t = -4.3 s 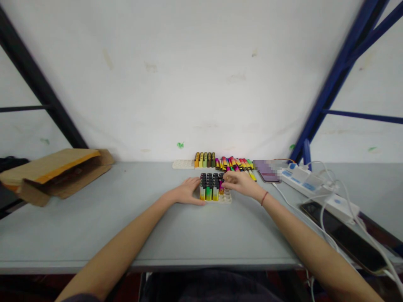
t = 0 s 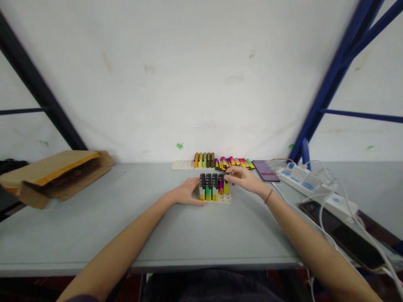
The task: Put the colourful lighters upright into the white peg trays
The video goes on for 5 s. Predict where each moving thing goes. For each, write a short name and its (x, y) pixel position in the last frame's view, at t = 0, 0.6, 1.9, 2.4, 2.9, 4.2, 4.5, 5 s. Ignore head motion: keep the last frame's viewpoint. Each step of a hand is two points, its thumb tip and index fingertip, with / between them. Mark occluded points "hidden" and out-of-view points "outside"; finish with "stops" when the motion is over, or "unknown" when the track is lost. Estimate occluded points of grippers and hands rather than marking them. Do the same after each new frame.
grey and yellow lighter: hidden hidden (246, 169) (241, 173) (237, 177) hidden (234, 180) (224, 190)
right hand: (224, 177)/(227, 179) (223, 187)/(224, 184) (243, 170)/(241, 170) unknown

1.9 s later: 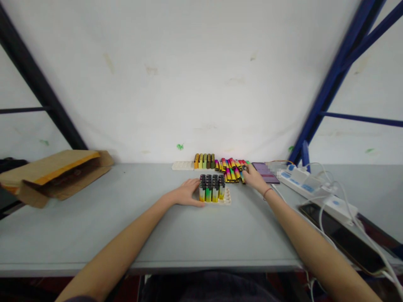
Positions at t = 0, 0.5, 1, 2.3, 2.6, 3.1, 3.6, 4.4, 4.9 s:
grey and yellow lighter: (246, 170) (241, 174) (236, 178) hidden (233, 181) (224, 191) (223, 193) stops

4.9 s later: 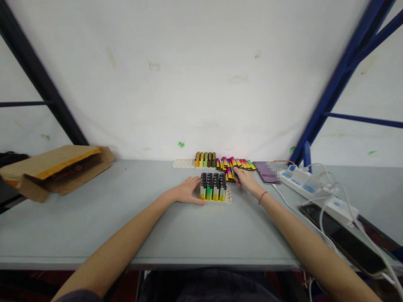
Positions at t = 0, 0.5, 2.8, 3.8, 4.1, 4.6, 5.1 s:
blue and yellow lighter: (237, 174) (235, 174) (237, 177) (234, 178) (231, 176) (228, 180) (228, 180)
right hand: (233, 168)/(235, 178) (228, 172)/(231, 177) (237, 169)/(235, 180) (230, 168)/(231, 175) (229, 169)/(230, 173) (227, 174)/(227, 177) (240, 169)/(237, 170)

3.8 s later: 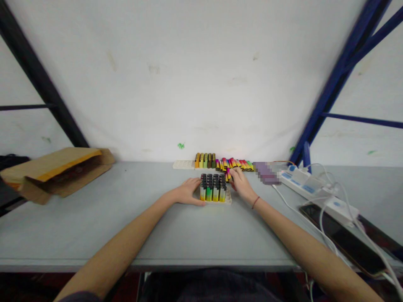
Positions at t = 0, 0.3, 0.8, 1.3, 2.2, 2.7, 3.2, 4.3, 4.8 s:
right hand: (230, 169)/(231, 176) (229, 170)/(230, 174) (227, 175)/(227, 178) (240, 170)/(237, 171) (239, 175)/(243, 176) (236, 169)/(240, 174) (240, 161)/(240, 171) unknown

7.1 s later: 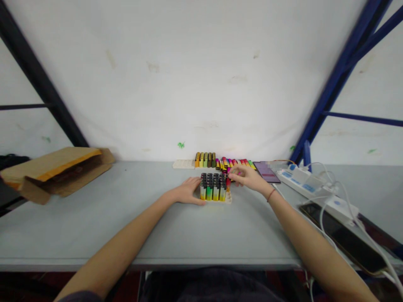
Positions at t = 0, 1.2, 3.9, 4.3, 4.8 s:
right hand: (231, 173)/(232, 176) (241, 167)/(240, 168) unknown

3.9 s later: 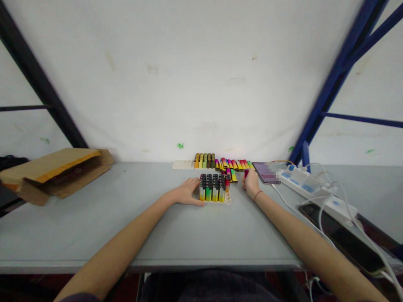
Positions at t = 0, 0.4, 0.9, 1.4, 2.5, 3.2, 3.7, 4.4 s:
magenta and yellow lighter: hidden hidden hidden (242, 176) (229, 186) stops

